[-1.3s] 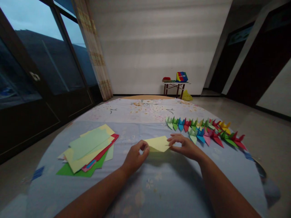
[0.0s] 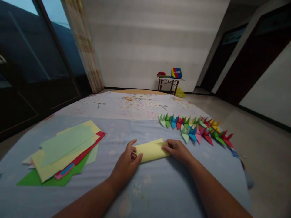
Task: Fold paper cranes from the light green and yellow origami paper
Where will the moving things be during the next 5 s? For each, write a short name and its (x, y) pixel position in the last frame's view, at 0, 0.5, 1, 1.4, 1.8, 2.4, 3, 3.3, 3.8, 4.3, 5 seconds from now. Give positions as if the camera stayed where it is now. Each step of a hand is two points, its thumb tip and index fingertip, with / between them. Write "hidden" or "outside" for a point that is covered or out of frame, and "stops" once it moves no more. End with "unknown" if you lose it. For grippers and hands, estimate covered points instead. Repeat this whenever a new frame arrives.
left hand: (141, 154)/(137, 141) (140, 155)/(141, 149) (142, 162)/(142, 150) (142, 158)/(144, 150) (144, 158)/(145, 149) (143, 156)/(145, 149) stops
right hand: (163, 147)/(168, 151) (164, 151)/(162, 142) (165, 151)/(162, 139) (166, 153)/(162, 145) (166, 153)/(163, 148) (167, 153)/(164, 147) (168, 154)/(170, 156) (168, 154)/(169, 155) (168, 153)/(168, 154) (168, 153)/(169, 155) (150, 150)/(150, 147)

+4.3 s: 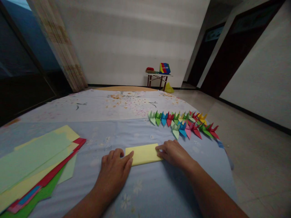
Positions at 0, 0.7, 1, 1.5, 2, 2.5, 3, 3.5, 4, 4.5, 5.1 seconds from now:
pale yellow origami paper: (144, 154) (135, 156) (136, 153) (144, 154) (140, 155) (139, 154) (143, 155) (143, 156) (143, 155) (139, 152) (148, 168)
left hand: (130, 160)/(134, 153) (131, 162)/(134, 153) (131, 161)/(133, 153) (131, 161)/(133, 152) (128, 163)/(131, 153) (143, 182)/(140, 163) (142, 191)/(138, 166) (139, 184)/(135, 164) (136, 171)/(138, 159) (138, 171)/(138, 157) (137, 177)/(144, 172)
right hand: (160, 154)/(161, 155) (140, 155)/(139, 151) (137, 158)/(139, 149) (164, 151)/(162, 140) (148, 158)/(149, 147) (146, 158)/(144, 149) (158, 184)/(155, 157) (153, 155)/(150, 152) (153, 169)/(148, 155) (147, 167)/(145, 168) (149, 142)/(148, 135)

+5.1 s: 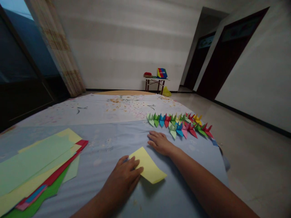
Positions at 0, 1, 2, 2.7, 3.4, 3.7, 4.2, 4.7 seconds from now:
pale yellow origami paper: (147, 166) (141, 157) (140, 155) (140, 155) stops
left hand: (138, 174)/(144, 170) (135, 170)/(138, 166) (138, 176)/(139, 161) (139, 171)/(139, 161) (137, 165)/(137, 162) stops
right hand: (148, 142)/(147, 136) (148, 160)/(147, 163) (145, 154)/(143, 144) (145, 155)/(143, 143) (145, 155)/(144, 142) (142, 159)/(143, 139) (153, 155)/(156, 136) (143, 163)/(147, 140)

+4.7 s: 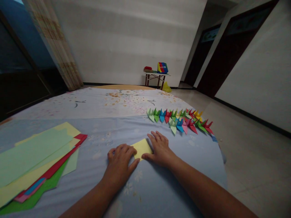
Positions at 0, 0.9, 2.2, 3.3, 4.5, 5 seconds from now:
pale yellow origami paper: (142, 148) (138, 148) (135, 147) (142, 151) (139, 149) (139, 149)
left hand: (136, 159)/(136, 155) (132, 154)/(129, 143) (133, 160)/(138, 153) (136, 163)/(141, 156) (140, 169)/(145, 157) (141, 169)/(145, 158)
right hand: (143, 157)/(147, 135) (147, 154)/(143, 141) (147, 146)/(146, 147) (156, 151)/(151, 151) (148, 147)/(151, 148) (148, 147)/(151, 147)

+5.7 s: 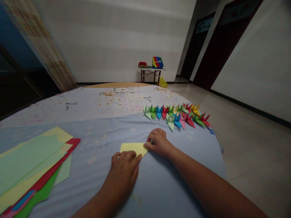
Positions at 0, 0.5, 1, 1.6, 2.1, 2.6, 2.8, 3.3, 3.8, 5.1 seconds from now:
pale yellow origami paper: (135, 149) (141, 150) (140, 149) (141, 149) (142, 148) (143, 148) (143, 148) (143, 148) (144, 147) (139, 149)
left hand: (136, 165)/(144, 157) (132, 158)/(143, 156) (132, 162)/(144, 160) (132, 162)/(143, 159) (140, 155)/(142, 155) (140, 157)/(143, 153) (141, 157)/(143, 153) (141, 157)/(143, 153) (140, 157)/(143, 152) (141, 167)/(144, 159)
right hand: (145, 146)/(148, 144) (145, 145)/(148, 144) (145, 146)/(148, 144) (145, 146)/(147, 143) (145, 146)/(147, 143) (148, 144)/(151, 143) (148, 144)/(151, 142) (146, 145)/(151, 138) (153, 142)/(157, 134) (152, 145)/(154, 134)

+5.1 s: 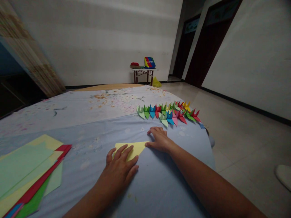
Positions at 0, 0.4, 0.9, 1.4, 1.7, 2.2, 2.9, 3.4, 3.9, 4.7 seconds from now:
pale yellow origami paper: (134, 150) (132, 150) (133, 149) (132, 149) (128, 147) (133, 155) (133, 154) (130, 149) (128, 150) (127, 148)
left hand: (136, 167)/(139, 159) (134, 170)/(138, 164) (136, 163)/(136, 163) (136, 158)/(134, 159) (121, 141)/(122, 141) (124, 148)/(121, 144) (126, 157)/(130, 153) (126, 163)/(131, 159) (124, 168)/(130, 165) (127, 168)/(133, 160)
right hand: (146, 145)/(148, 134) (149, 141)/(149, 134) (143, 149)/(141, 141) (139, 142)/(136, 140) (144, 131)/(139, 129) (139, 148)/(135, 138) (143, 163)/(136, 153) (143, 152)/(140, 151) (132, 145)/(135, 145) (134, 142)/(135, 138)

